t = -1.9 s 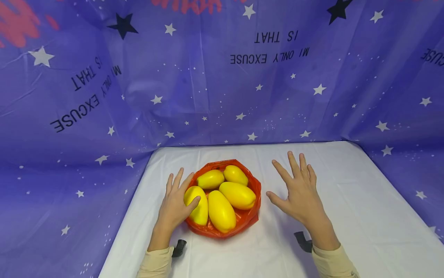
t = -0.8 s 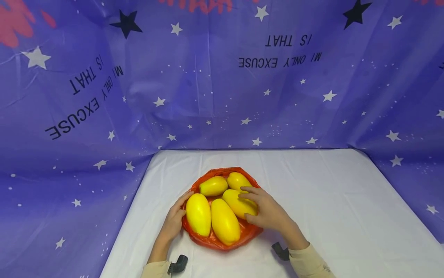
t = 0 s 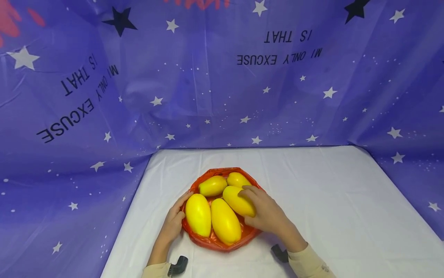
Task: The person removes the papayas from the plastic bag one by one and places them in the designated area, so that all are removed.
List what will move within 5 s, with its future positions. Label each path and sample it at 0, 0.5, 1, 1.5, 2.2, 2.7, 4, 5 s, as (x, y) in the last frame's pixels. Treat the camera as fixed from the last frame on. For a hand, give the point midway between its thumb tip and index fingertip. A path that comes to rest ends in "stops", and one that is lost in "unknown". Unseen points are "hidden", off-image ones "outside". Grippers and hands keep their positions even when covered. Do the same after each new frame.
large yellow papaya: (239, 201) (249, 185) (268, 173) (277, 177) (283, 178) stops
large yellow papaya: (226, 222) (226, 222) (226, 222) (226, 222) (226, 222) (225, 221) (230, 207) (258, 181)
right hand: (241, 207) (251, 191) (268, 177) (278, 179) (252, 183) (219, 219) (228, 213) (257, 185)

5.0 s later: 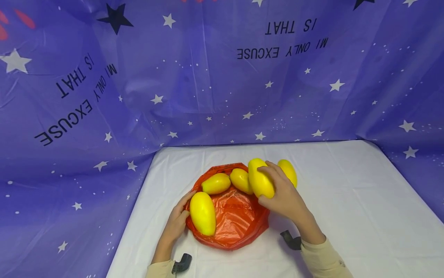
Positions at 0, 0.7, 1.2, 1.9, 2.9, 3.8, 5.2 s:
large yellow papaya: (261, 179) (280, 171) (296, 168) (307, 175) (311, 180) (314, 183) (314, 183)
right hand: (259, 184) (278, 174) (296, 170) (307, 175) (307, 171) (243, 178) (239, 187)

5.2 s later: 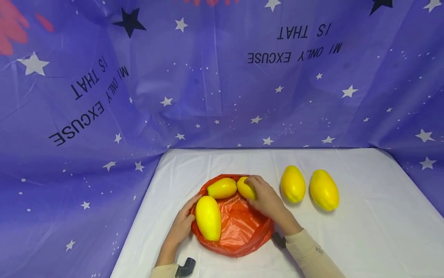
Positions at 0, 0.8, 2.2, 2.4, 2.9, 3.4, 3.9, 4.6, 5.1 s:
small yellow papaya: (248, 188) (261, 178) (316, 167) (324, 166) (338, 170) (350, 179) (352, 188) (354, 192) (357, 197)
right hand: (245, 191) (260, 181) (316, 169) (324, 168) (340, 170) (352, 179) (355, 188) (354, 184) (326, 177)

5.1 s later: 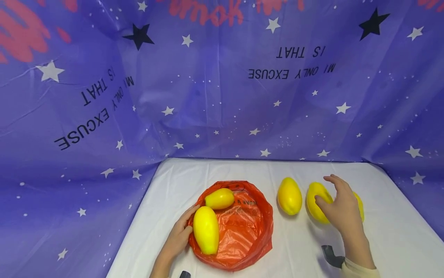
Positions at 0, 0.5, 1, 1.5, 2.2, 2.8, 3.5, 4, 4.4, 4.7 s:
large yellow papaya: (206, 230) (206, 230) (206, 230) (206, 230) (206, 230) (206, 229) (206, 230) (213, 226) (219, 224) (227, 222)
right hand: (322, 188) (296, 191) (261, 199) (230, 214) (207, 228) (200, 232) (201, 234) (208, 230) (214, 228) (222, 226)

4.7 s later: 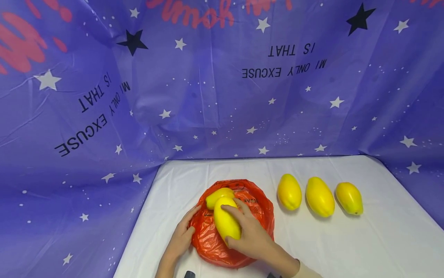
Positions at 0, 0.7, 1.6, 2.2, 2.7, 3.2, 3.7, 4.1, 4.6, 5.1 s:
large yellow papaya: (228, 220) (243, 219) (266, 219) (284, 226) (294, 234) (303, 241) (305, 243) (305, 243) (302, 244) (302, 244)
right hand: (223, 224) (238, 222) (263, 221) (279, 227) (288, 234) (296, 243) (299, 245) (295, 244) (292, 230) (279, 211)

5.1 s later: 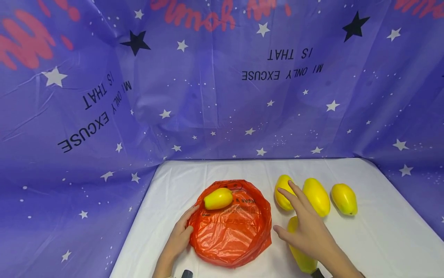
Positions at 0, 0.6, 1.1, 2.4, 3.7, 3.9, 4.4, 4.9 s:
small yellow papaya: (219, 198) (219, 198) (219, 198) (215, 201) (220, 214) (220, 212) (228, 200) (241, 189)
right hand: (276, 210) (247, 199) (229, 196) (214, 207) (219, 218) (220, 216) (229, 205) (242, 193)

